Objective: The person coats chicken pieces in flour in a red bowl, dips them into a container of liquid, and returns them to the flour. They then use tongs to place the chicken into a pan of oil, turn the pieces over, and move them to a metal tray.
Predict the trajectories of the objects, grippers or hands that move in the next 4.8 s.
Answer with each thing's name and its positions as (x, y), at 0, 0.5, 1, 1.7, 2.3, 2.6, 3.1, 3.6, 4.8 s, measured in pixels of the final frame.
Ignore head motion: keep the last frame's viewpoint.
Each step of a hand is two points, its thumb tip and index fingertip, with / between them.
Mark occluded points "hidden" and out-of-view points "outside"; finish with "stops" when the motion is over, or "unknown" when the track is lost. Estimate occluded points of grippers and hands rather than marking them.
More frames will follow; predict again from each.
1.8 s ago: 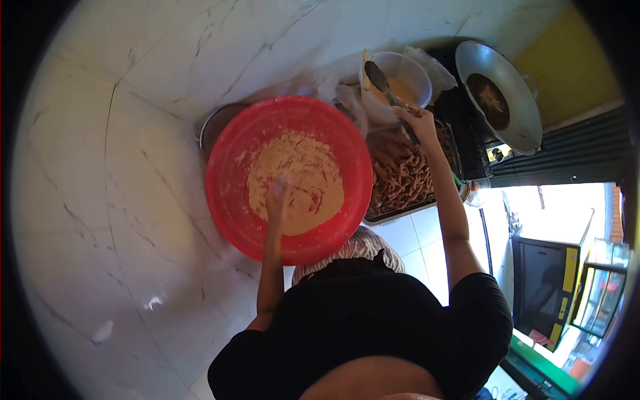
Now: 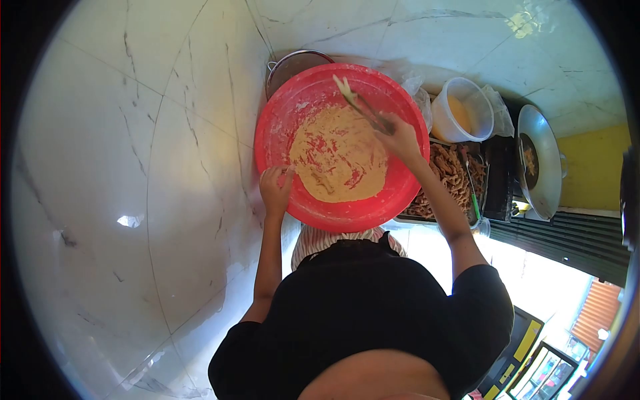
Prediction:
metal tongs: (370, 113) (363, 132) (447, 126) (462, 116) (482, 112) (449, 120) (477, 118) (474, 126) (361, 160)
flour-coated chicken piece: (344, 89) (332, 108) (421, 86) (446, 103) (466, 92) (465, 93) (464, 96) (462, 97) (316, 152)
left hand: (292, 169)/(288, 169) (293, 169)/(290, 169) (338, 157)/(338, 156) (429, 186)/(413, 150) (426, 187)/(412, 151) (427, 187)/(413, 153) (423, 187)/(409, 152) (425, 185)/(409, 149) (272, 170)/(273, 163)
right hand: (377, 132)/(384, 115) (373, 157)/(378, 140) (453, 152)/(458, 135) (464, 129)/(469, 121) (489, 130)/(493, 119) (454, 127)/(458, 115) (481, 138)/(486, 131) (475, 145)/(483, 134) (375, 174)/(376, 157)

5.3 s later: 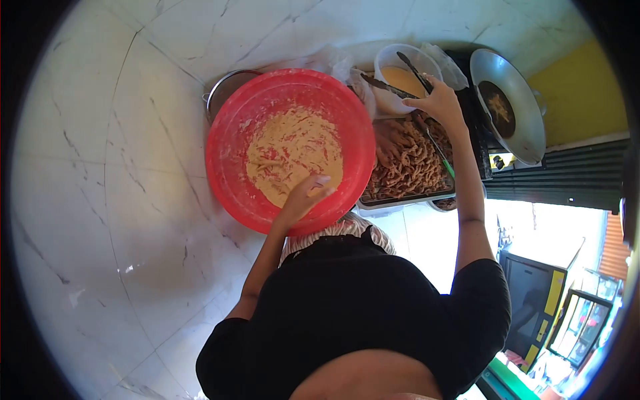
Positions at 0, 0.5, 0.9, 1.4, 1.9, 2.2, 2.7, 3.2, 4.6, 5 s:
metal tongs: (404, 82) (396, 80) (386, 95) stops
flour-coated chicken piece: (267, 162) (267, 162) (267, 162) (267, 162) (257, 162) (260, 161) (260, 161) (260, 161) (255, 161) (272, 183)
left hand: (331, 191)/(327, 179) (359, 205)/(351, 176) (286, 181)/(284, 172) (234, 186)/(240, 186) stops
right hand: (410, 100)/(426, 75) (396, 99)/(397, 75) (309, 148)/(311, 144) (281, 186)/(280, 178) (266, 179)/(259, 176) (295, 195)/(288, 196) (295, 192)/(293, 189) (310, 203)/(304, 197) (264, 161)/(258, 153) (287, 193)/(280, 184)

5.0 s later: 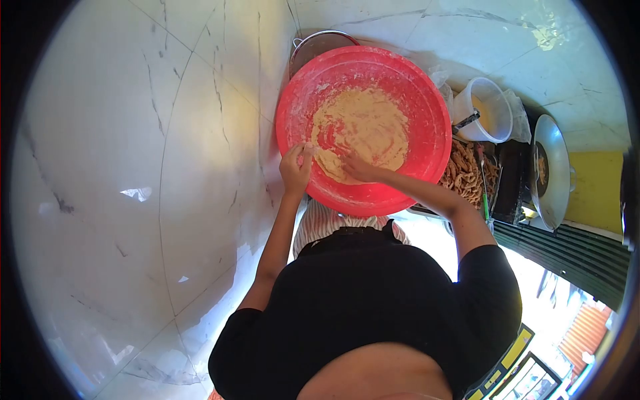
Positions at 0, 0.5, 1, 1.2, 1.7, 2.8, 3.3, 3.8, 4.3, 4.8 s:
flour-coated chicken piece: (335, 155) (326, 147) (321, 146) (323, 144) (328, 141) (330, 129) stops
right hand: (341, 169)/(336, 159) (331, 155)/(329, 150) (317, 159)/(324, 142) (316, 171)/(317, 152) (333, 168)/(329, 166) (356, 152)/(347, 138) (341, 191)/(338, 174) (346, 151)/(344, 141) (338, 183)/(332, 176) (322, 167)/(317, 149)

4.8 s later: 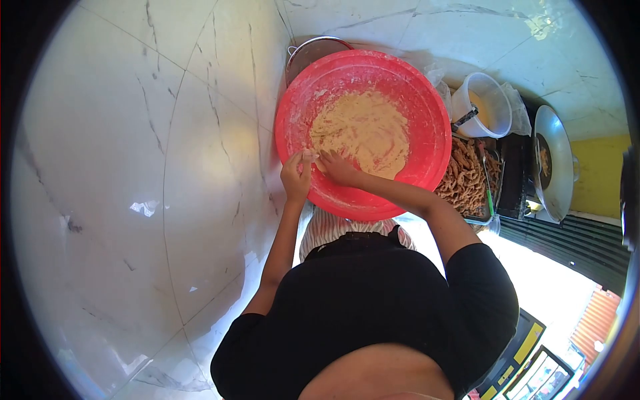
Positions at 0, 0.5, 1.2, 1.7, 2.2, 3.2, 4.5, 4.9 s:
flour-coated chicken piece: (327, 135) (327, 135) (410, 144) (412, 145) (386, 136) hidden hidden (340, 124)
left hand: (307, 153)/(311, 155) (312, 148)/(314, 151) (331, 140)/(329, 131) (380, 180)/(379, 166) (342, 161)/(341, 151) (317, 153)/(314, 148) (320, 154)/(316, 149) (314, 153)/(310, 146)
right hand: (324, 173)/(318, 155) (356, 194)/(357, 192) (412, 156)/(414, 139) (414, 157)/(414, 143) (395, 144)/(393, 128) (346, 116)/(349, 103) (360, 192)/(365, 188) (332, 133)/(339, 135)

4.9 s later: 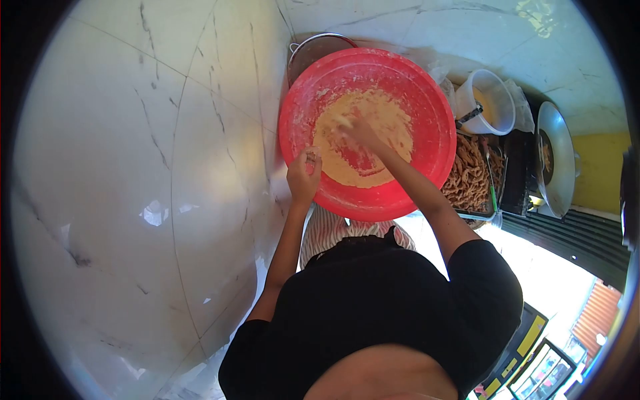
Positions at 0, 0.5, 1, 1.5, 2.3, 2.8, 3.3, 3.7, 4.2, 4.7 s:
flour-coated chicken piece: (343, 123) (322, 117) (363, 190) (371, 148) (347, 116) (335, 99) (376, 103) (389, 161) (392, 172) (397, 162)
left hand: (319, 156)/(315, 149) (323, 159)/(319, 152) (325, 158)/(321, 152) (334, 161)/(328, 156) (380, 188)/(371, 168) (340, 109)/(328, 96) (369, 110)/(368, 98) (383, 175)/(386, 163) (400, 170)/(392, 174) (395, 173)/(394, 159)
right hand: (335, 133)/(342, 135) (325, 122)/(329, 109) (358, 197)/(361, 185) (368, 160)/(364, 149) (421, 168)/(423, 160) (417, 167)/(418, 160) (416, 168)/(416, 161) (416, 168)/(417, 162) (420, 167)/(419, 158) (423, 164)/(425, 154)

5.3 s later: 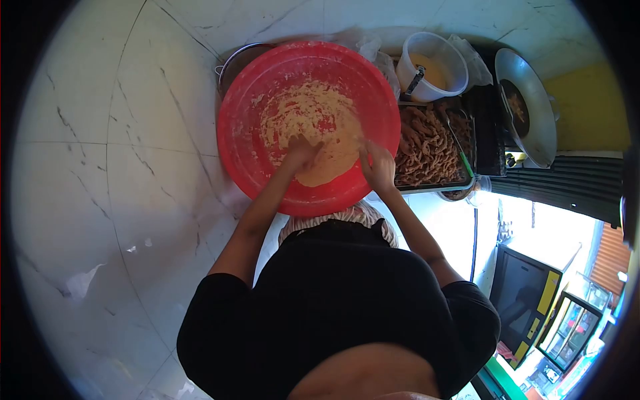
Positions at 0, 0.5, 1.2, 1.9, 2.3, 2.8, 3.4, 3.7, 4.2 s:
flour-coated chicken piece: hidden hidden (339, 111) (345, 160) (345, 157) (345, 153) (345, 149) (347, 153) hidden
left hand: (323, 150)/(309, 144) (343, 174)/(337, 164) (340, 118)/(334, 104) (336, 179)/(334, 166) (332, 164)/(327, 168) (322, 176)/(310, 156) (340, 157)/(335, 140) (344, 167)/(341, 154) (288, 136)/(277, 126)

